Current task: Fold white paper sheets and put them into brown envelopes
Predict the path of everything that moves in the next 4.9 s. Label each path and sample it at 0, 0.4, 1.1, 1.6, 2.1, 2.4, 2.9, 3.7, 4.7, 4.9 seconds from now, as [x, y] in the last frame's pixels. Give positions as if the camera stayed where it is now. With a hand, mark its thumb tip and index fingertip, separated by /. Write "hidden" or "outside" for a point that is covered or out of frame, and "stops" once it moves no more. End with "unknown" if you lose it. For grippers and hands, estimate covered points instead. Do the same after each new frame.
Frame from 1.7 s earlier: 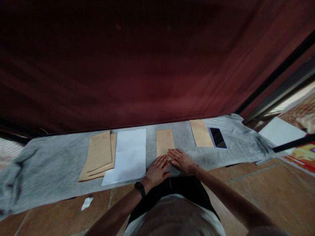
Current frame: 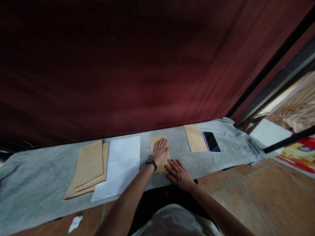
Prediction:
left hand: [168, 148]/[168, 140] [163, 173]/[163, 163] [158, 171]/[160, 168] [157, 173]/[161, 167] [165, 174]/[164, 164] [166, 156]/[164, 148] [164, 159]/[164, 150] [162, 164]/[159, 157] [159, 167]/[158, 159] [158, 161]/[158, 154]
right hand: [169, 177]/[165, 166] [169, 176]/[165, 167] [170, 168]/[168, 168] [164, 183]/[161, 172] [166, 181]/[163, 172] [166, 181]/[163, 170] [166, 180]/[162, 170] [169, 168]/[165, 163] [171, 175]/[168, 166] [169, 178]/[166, 166]

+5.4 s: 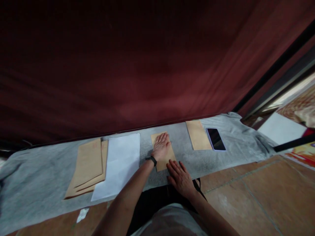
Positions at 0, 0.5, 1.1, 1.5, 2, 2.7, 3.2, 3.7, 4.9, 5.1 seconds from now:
left hand: [169, 143]/[168, 136] [174, 160]/[174, 150] [169, 180]/[171, 167] [170, 182]/[171, 168] [170, 182]/[172, 168] [170, 182]/[171, 167] [170, 182]/[170, 169] [169, 182]/[171, 168] [169, 146]/[168, 139] [168, 148]/[167, 140]
right hand: [170, 177]/[167, 165] [170, 177]/[167, 167] [176, 172]/[170, 165] [168, 154]/[165, 146] [168, 156]/[166, 146] [166, 154]/[161, 147] [160, 158]/[154, 153] [162, 152]/[159, 144] [172, 177]/[169, 165] [172, 177]/[169, 165]

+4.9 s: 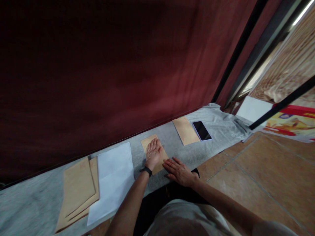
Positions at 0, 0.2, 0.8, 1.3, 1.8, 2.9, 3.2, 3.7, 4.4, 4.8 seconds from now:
brown envelope: [155, 153] [154, 154] [155, 153] [154, 151] [158, 153] [178, 134] [186, 129] [188, 130] [185, 130] [185, 131]
left hand: [161, 148]/[158, 141] [160, 150]/[157, 142] [158, 174]/[154, 163] [158, 173]/[155, 162] [155, 168]/[153, 164] [160, 169]/[159, 166] [159, 171]/[161, 169] [159, 175]/[163, 172] [137, 187]/[136, 180] [136, 194]/[133, 186]
right hand: [168, 177]/[163, 166] [168, 176]/[163, 166] [169, 166]/[167, 158] [166, 161]/[166, 157] [169, 164]/[171, 159] [182, 148]/[184, 152] [188, 142]/[191, 144] [191, 139]/[193, 141] [192, 140]/[193, 143] [191, 145]/[191, 148]

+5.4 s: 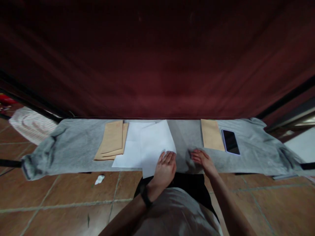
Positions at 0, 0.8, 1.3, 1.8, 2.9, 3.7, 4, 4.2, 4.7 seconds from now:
white paper sheet: [157, 147] [177, 147] [176, 148] [179, 150] [181, 161] [184, 142] [183, 140] [182, 141] [176, 145]
left hand: [174, 163]/[177, 155] [177, 159]/[177, 149] [167, 145]/[165, 139] [169, 143]/[166, 142] [163, 159]/[169, 156] [170, 136]/[167, 133] [170, 143]/[168, 139] [168, 142]/[167, 138] [165, 145]/[163, 138]
right hand: [197, 150]/[196, 152] [183, 154]/[182, 146] [188, 150]/[189, 142] [190, 145]/[192, 139] [196, 162]/[192, 157] [200, 135]/[200, 137] [198, 136]/[196, 136] [196, 135]/[195, 136] [187, 157]/[185, 149]

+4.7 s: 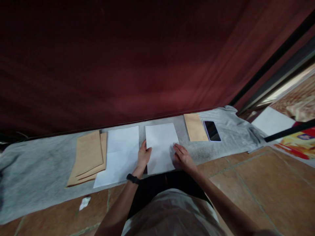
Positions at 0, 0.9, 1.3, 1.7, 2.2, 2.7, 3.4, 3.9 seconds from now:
white paper sheet: [163, 147] [163, 146] [165, 151] [164, 148] [163, 143] [164, 137] [165, 142] [163, 146]
left hand: [152, 148]/[148, 141] [160, 170]/[162, 160] [153, 176]/[158, 173] [151, 167]/[152, 166] [149, 149]/[148, 153] [149, 144]/[148, 146] [148, 140]/[148, 142] [147, 144]/[147, 144]
right hand: [176, 155]/[172, 148] [180, 166]/[172, 160] [183, 167]/[179, 164] [184, 160]/[181, 159] [178, 142]/[178, 145] [181, 133]/[183, 138] [180, 124]/[181, 118] [173, 168]/[169, 157]

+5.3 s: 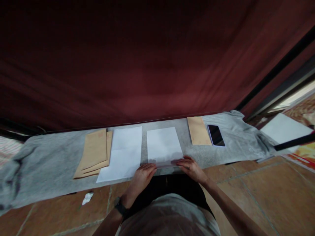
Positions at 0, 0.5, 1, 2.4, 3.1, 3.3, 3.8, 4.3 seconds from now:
white paper sheet: [164, 147] [164, 147] [163, 145] [162, 142] stops
left hand: [155, 171]/[158, 168] [150, 165]/[151, 167] [148, 153]/[149, 156] [148, 147]/[149, 150] [148, 142]/[148, 143] stops
right hand: [179, 167]/[175, 166] [182, 161]/[179, 159] [179, 148]/[178, 147] [176, 140]/[178, 139] [175, 135]/[177, 135] [175, 134]/[177, 133] [166, 144]/[166, 137] [167, 144]/[167, 137]

